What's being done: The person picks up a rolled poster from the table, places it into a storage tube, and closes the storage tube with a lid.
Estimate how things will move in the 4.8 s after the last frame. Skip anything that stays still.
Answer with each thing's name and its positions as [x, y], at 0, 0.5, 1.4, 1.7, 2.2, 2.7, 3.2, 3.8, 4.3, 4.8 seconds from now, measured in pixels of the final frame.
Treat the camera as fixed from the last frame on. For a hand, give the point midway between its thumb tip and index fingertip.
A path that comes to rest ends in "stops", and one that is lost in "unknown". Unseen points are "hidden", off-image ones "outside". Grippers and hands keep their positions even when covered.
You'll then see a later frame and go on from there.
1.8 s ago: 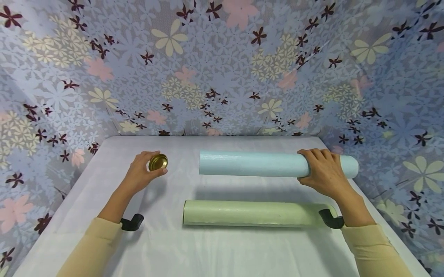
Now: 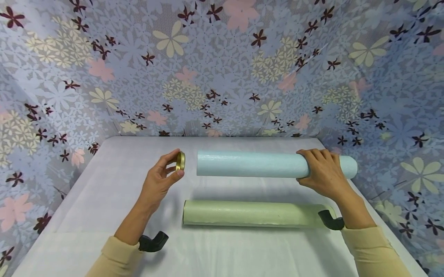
gold metal lid: [180, 162] [186, 160] [193, 160] [193, 162] [194, 162] [196, 162] [197, 160] [195, 161] hidden hidden
left hand: [188, 161] [193, 159] [200, 160] [200, 162] [202, 163] [205, 163] [205, 159] [199, 155] [211, 157] [215, 162]

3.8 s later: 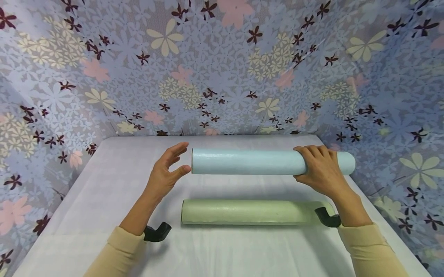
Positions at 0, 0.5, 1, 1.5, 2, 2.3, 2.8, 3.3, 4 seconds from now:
light blue storage tube: [273, 162] [268, 161] [264, 161] [261, 163] [256, 166] [255, 169] [253, 174] stops
left hand: [196, 155] [208, 157] [212, 161] [211, 163] [212, 165] [212, 169] [211, 173] stops
right hand: [299, 162] [294, 162] [292, 161] [286, 163] [280, 166] [277, 169] [275, 173] stops

